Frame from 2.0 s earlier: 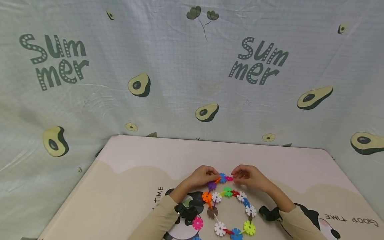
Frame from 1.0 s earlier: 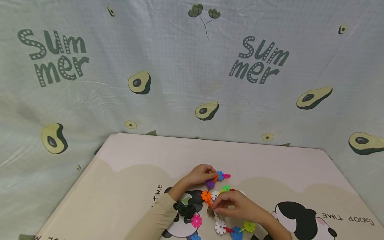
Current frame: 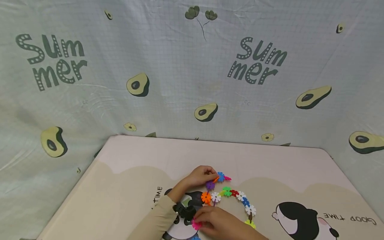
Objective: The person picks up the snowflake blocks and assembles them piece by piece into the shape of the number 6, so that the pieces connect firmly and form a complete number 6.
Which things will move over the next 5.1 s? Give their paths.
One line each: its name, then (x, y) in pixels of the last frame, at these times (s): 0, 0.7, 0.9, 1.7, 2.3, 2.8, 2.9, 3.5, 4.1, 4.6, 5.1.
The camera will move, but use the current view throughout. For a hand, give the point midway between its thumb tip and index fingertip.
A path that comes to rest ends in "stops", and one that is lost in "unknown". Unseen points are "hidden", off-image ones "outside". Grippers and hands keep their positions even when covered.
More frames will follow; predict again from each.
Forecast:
pink snowflake block: (197, 225) (202, 230) (202, 231) (205, 227) (221, 201) (233, 190) (235, 188) (239, 180) (235, 179) stops
right hand: (194, 228) (198, 231) (198, 232) (201, 228) (218, 201) (230, 186) (232, 183) (236, 177) (233, 176) stops

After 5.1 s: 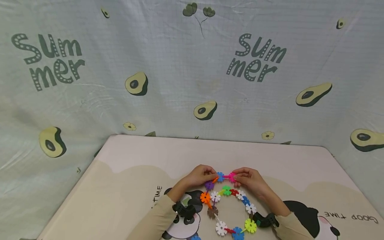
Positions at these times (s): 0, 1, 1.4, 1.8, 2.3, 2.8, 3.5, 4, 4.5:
pink snowflake block: (233, 177) (231, 176) (231, 176) (231, 176) (231, 176) (231, 176) (230, 177) (225, 175) (224, 178)
blue snowflake block: (196, 238) (196, 238) (196, 238) (196, 238) (194, 236) (202, 226) (214, 211) (227, 193) (236, 179)
right hand: (231, 176) (234, 178) (221, 193) (209, 209) (190, 239) outside (209, 212) (224, 192) (235, 178)

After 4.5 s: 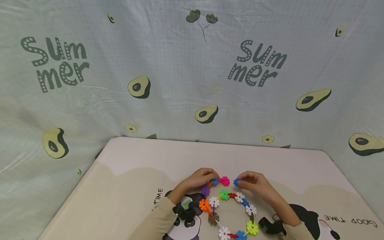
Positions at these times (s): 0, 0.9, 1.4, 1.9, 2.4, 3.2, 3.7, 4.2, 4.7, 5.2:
blue snowflake block: (237, 182) (233, 184) (233, 181) (232, 183) (231, 183) stops
left hand: (215, 177) (218, 183) (219, 180) (220, 185) stops
right hand: (235, 181) (232, 184) (232, 182) (230, 185) (230, 185) (228, 185) stops

